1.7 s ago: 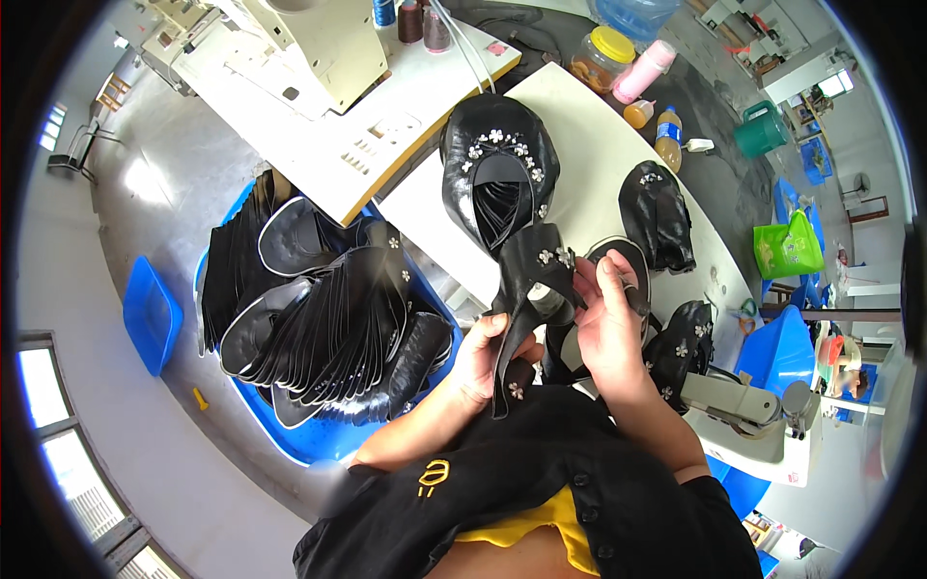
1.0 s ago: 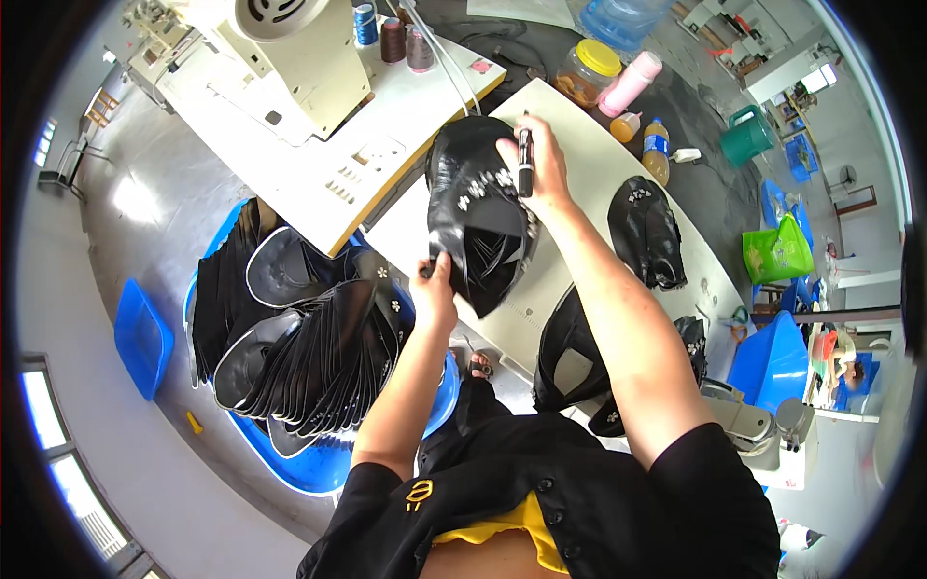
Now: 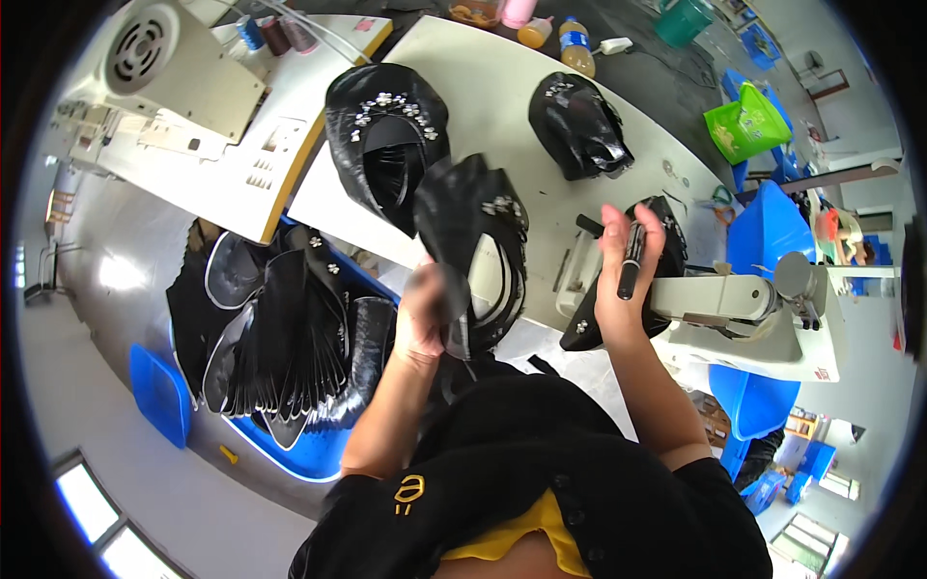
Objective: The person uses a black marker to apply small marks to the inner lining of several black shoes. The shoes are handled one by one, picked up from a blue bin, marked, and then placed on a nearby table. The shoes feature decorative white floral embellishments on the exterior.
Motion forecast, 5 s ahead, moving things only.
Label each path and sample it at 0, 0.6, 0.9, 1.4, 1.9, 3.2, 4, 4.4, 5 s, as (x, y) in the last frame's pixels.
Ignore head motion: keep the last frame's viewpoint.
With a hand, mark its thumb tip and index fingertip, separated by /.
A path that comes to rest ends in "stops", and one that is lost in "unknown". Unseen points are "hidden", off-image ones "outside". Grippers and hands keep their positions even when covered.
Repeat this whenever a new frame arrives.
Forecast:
black marker pen: (632, 261) (550, 318) (563, 314) (662, 343) (584, 418) (504, 408) (395, 409) (498, 532) hidden
bunch of black flowered shoe uppers: (472, 249) (478, 279) (499, 286) (544, 283) (404, 308) (374, 376) (351, 348) (395, 293) (369, 314)
left hand: (443, 275)/(443, 260) (464, 322)/(472, 319) (484, 323)/(499, 311) (549, 296)/(571, 286) (430, 320)/(452, 283) (378, 386)/(397, 353) (348, 340)/(362, 312) (386, 374)/(375, 315) (397, 377)/(391, 348)
right hand: (606, 229)/(632, 211) (520, 318)/(543, 289) (532, 314)/(549, 289) (623, 327)/(620, 292) (546, 395)/(570, 339) (436, 434)/(451, 382) (309, 353)/(282, 310) (445, 279)/(467, 217) outside

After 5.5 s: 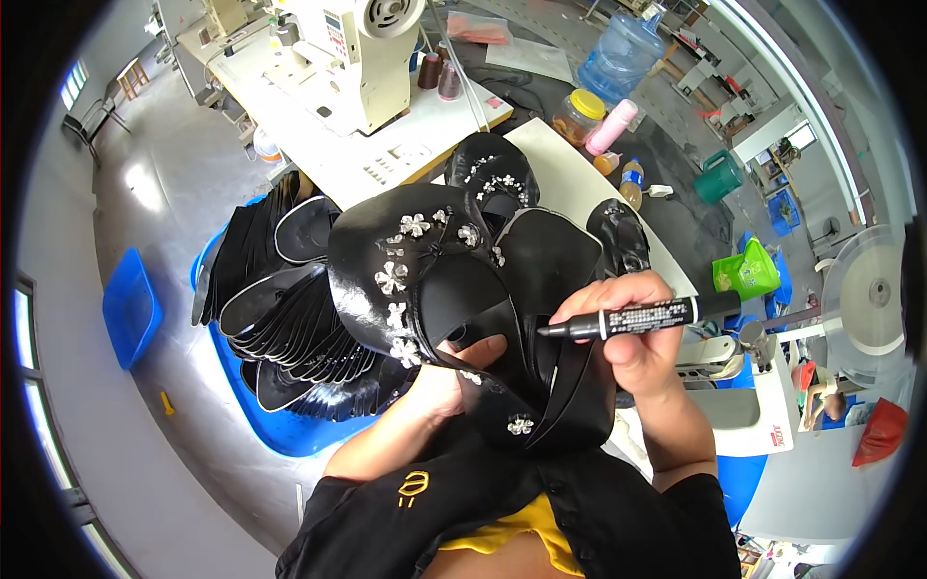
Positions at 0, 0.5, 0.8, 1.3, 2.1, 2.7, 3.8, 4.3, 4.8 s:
black marker pen: (637, 317) (610, 307) (604, 316) (591, 343) (594, 326) (592, 327) (557, 340) (488, 351) (630, 325)
bunch of black flowered shoe uppers: (466, 307) (464, 301) (458, 306) (455, 310) (460, 303) (464, 300) (469, 290) (472, 296) (533, 295)
left hand: (509, 340)/(516, 316) (499, 339)/(501, 311) (495, 342)/(499, 315) (484, 344)/(484, 315) (480, 351)/(476, 312) (483, 345)/(481, 315) (471, 296)/(500, 287) (500, 302)/(517, 291) (527, 337)/(532, 321)
right hand: (606, 352)/(604, 304) (549, 326)/(559, 303) (543, 333)/(554, 309) (523, 351)/(537, 324) (526, 339)/(539, 316) (524, 338)/(535, 315) (519, 365)/(547, 302) (475, 376)/(481, 336) (590, 307)/(622, 273)

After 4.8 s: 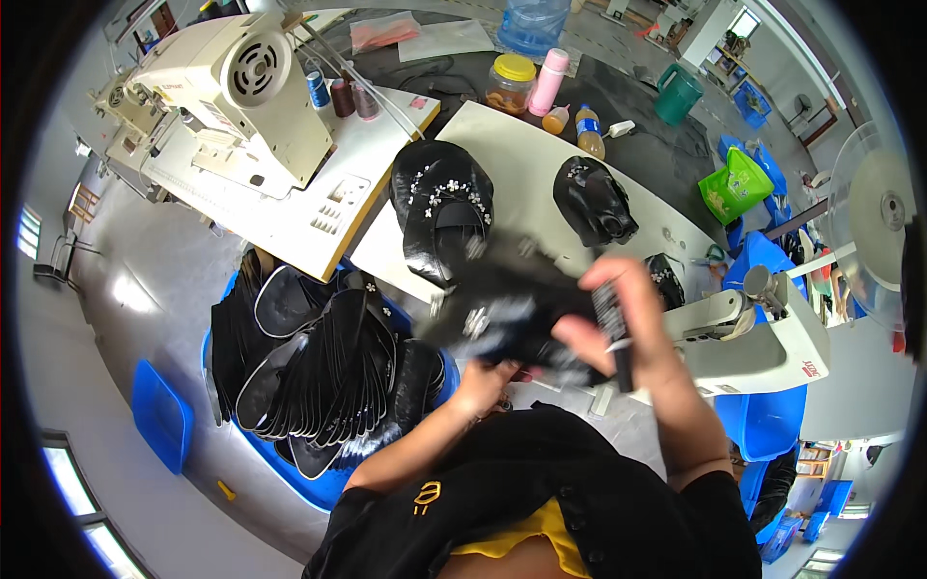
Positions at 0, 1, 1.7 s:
black marker pen: (614, 333) (580, 242) (586, 253)
bunch of black flowered shoe uppers: (510, 311) (447, 182) (437, 181)
left hand: (523, 345)/(525, 326) (466, 234)/(428, 228) (414, 203)/(416, 201)
right hand: (565, 323)/(590, 278) (593, 235)/(594, 212) (575, 230)/(604, 216)

